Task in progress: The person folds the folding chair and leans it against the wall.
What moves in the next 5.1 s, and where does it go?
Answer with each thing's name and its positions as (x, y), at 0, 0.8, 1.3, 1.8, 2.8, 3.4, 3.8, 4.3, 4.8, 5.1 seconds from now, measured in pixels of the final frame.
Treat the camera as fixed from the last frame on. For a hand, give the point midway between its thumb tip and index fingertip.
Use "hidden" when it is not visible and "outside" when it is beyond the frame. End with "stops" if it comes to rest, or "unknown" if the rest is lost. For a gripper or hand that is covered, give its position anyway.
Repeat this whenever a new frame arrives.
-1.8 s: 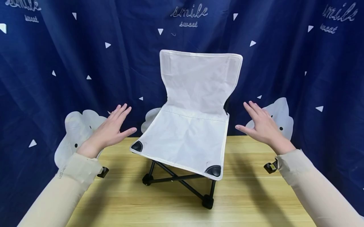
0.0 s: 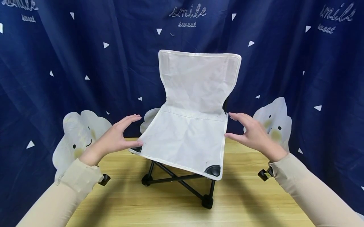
left hand: (140, 131) (141, 139) (141, 143) (141, 146) (138, 151) stops
right hand: (227, 125) (223, 133) (220, 138) (218, 142) (215, 158) (213, 170) (211, 175) stops

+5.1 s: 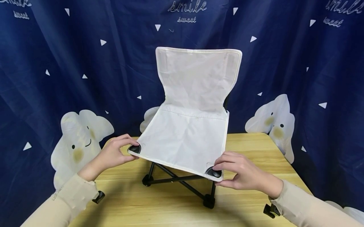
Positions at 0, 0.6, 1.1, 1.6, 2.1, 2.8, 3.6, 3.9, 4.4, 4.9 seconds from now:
left hand: (136, 152) (136, 152) (137, 152) (138, 149) (139, 148) (140, 147) (143, 144) (144, 143) (146, 141) (148, 139)
right hand: (213, 178) (213, 178) (213, 178) (214, 175) (213, 173) (213, 171) (213, 166) (213, 164) (213, 160) (212, 156)

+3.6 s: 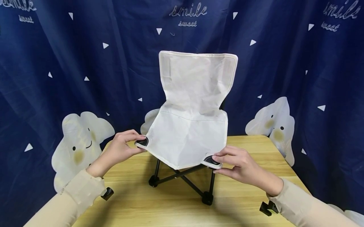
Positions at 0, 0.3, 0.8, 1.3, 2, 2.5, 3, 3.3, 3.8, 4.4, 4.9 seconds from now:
left hand: (143, 146) (145, 144) (146, 143) (149, 141) (152, 138) (154, 137) (156, 137) (157, 136) (159, 135) (161, 135) (164, 134)
right hand: (213, 167) (213, 165) (213, 161) (213, 158) (212, 153) (211, 151) (211, 149) (211, 148) (210, 146) (209, 144) (209, 143)

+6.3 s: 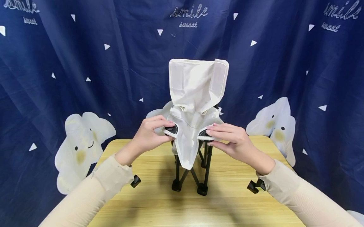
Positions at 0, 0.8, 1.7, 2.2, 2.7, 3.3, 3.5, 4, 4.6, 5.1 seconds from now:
left hand: (173, 132) (176, 132) (181, 131) (183, 130) (183, 130) (181, 129) (180, 129) (175, 130) (168, 135) (167, 140)
right hand: (208, 139) (204, 138) (201, 135) (199, 134) (199, 133) (199, 133) (200, 133) (205, 132) (209, 137) (209, 144)

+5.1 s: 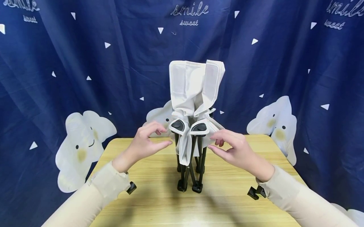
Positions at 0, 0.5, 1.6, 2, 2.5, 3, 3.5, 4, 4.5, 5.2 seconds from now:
left hand: (167, 139) (168, 146) (170, 160) (171, 164) (172, 169) (173, 175) (175, 179) (177, 181) (180, 180) (184, 180)
right hand: (209, 144) (208, 151) (205, 164) (205, 166) (203, 170) (203, 174) (203, 177) (204, 176) (202, 176) (200, 175)

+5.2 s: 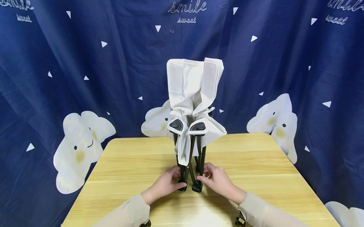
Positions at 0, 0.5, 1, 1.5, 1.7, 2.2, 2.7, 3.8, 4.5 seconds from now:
white folding chair with black legs: (191, 122) (192, 121) (191, 120) (191, 118) (191, 117) (190, 115) (191, 114) (190, 110) (190, 107)
left hand: (184, 180) (184, 180) (185, 179) (186, 175) (186, 174) (186, 169) (186, 167) (186, 161) (186, 157)
right hand: (199, 175) (199, 174) (200, 171) (199, 167) (199, 166) (198, 163) (198, 161) (198, 155) (197, 151)

